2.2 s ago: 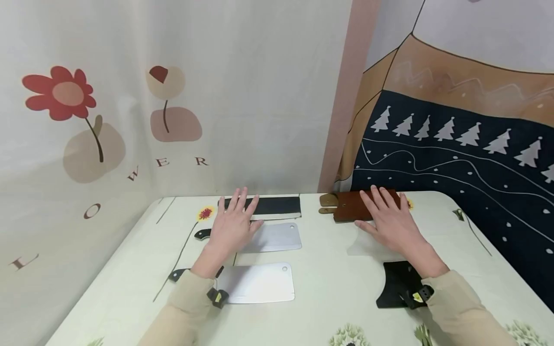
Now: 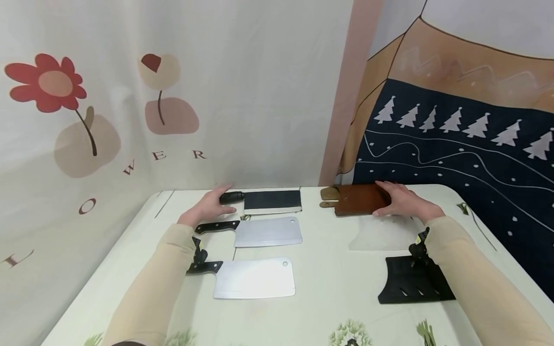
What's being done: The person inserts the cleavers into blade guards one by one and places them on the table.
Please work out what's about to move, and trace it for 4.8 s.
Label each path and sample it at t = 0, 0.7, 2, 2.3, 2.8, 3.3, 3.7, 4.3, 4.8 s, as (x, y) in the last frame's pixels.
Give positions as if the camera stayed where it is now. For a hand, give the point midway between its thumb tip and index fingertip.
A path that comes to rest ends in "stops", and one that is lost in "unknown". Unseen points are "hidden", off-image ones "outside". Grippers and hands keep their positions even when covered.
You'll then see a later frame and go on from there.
black-bladed cleaver: (266, 201) (266, 201) (266, 201) (266, 201) (265, 200) (265, 200) (266, 199) (274, 196) (280, 196)
left hand: (226, 197) (224, 195) (226, 197) (225, 197) (225, 195) (225, 195) (224, 195) (232, 191) (236, 190)
right hand: (368, 199) (364, 198) (360, 201) (360, 201) (359, 201) (359, 201) (359, 199) (352, 198) (348, 198)

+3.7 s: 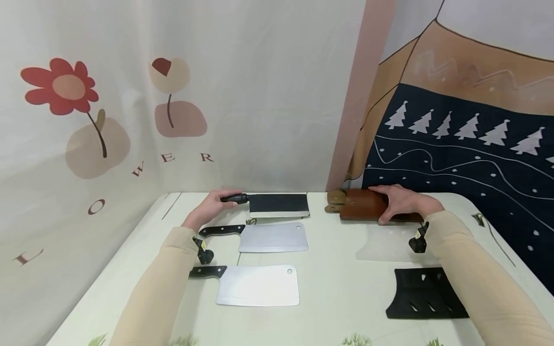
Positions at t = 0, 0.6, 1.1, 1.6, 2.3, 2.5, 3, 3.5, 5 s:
black-bladed cleaver: (272, 204) (280, 200) (285, 201) (286, 201) (289, 203) (289, 203) (291, 202) (293, 200) (292, 196)
brown leather sheath: (369, 205) (363, 204) (362, 204) (353, 203) (348, 204) (346, 204) (342, 203) (338, 203) (326, 205)
left hand: (231, 198) (238, 194) (243, 194) (246, 194) (250, 195) (250, 195) (255, 193) (263, 193) (281, 193)
right hand: (368, 206) (360, 205) (356, 205) (347, 204) (342, 204) (340, 204) (336, 203) (331, 202) (321, 204)

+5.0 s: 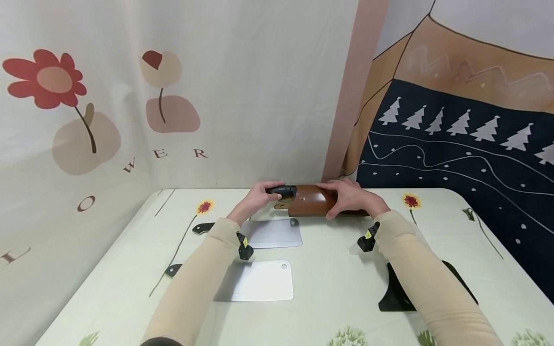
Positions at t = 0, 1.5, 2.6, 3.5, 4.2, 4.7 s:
translucent blade guard: (360, 234) (360, 234) (360, 234) (360, 234) (384, 246) (387, 245)
left hand: (275, 190) (252, 190) (195, 225) (205, 225) stops
right hand: (315, 201) (336, 199) (379, 235) stops

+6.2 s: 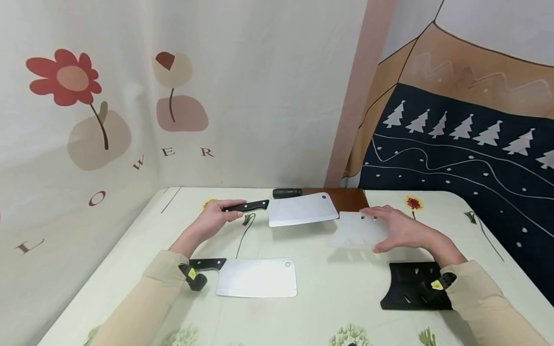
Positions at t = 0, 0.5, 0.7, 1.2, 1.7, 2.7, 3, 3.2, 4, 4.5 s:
silver cleaver with black handle: (293, 210) (294, 211) (294, 212) (295, 211) (294, 211) (296, 210) (297, 217) (294, 222) (299, 227) (300, 226)
left hand: (236, 210) (237, 211) (238, 212) (238, 211) (237, 211) (238, 214) (241, 217) (239, 218) (243, 220) (244, 218)

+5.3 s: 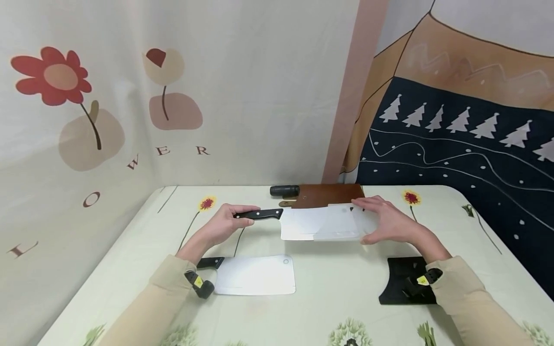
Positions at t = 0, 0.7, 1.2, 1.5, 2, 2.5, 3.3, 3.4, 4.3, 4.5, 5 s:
silver cleaver with black handle: (306, 222) (308, 222) (316, 227) (317, 224) (317, 223) (319, 221) (325, 218) (325, 218) (333, 228) stops
translucent blade guard: (351, 222) (351, 221) (342, 230) (342, 227) (342, 225) (340, 221) (336, 220) (336, 220) (343, 230) stops
left hand: (249, 217) (252, 218) (259, 221) (261, 219) (262, 218) (264, 217) (269, 215) (269, 215) (265, 222) (264, 222) (260, 221)
right hand: (349, 222) (350, 221) (343, 227) (341, 226) (341, 222) (340, 220) (332, 218) (332, 219) (340, 229) stops

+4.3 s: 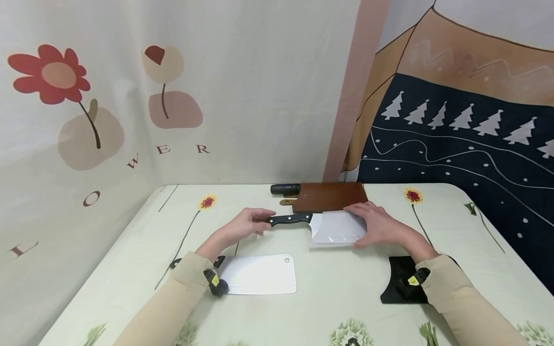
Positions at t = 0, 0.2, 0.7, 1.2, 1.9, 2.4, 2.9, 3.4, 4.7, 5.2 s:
silver cleaver with black handle: (248, 273) (248, 273) (248, 273) (248, 273) (248, 273) (248, 273) (248, 273) (248, 273) (244, 290) (249, 286)
black plastic blade guard: (402, 282) (402, 282) (402, 282) (402, 282) (402, 282) (402, 282) (402, 282) (402, 282) (452, 315) (444, 307)
left hand: (266, 221) (264, 220) (261, 220) (259, 222) (238, 228) (208, 243) (184, 255) (185, 258) (187, 275) (189, 270)
right hand: (341, 228) (342, 230) (340, 231) (343, 234) (366, 232) (388, 245) (409, 267) (418, 280) stops

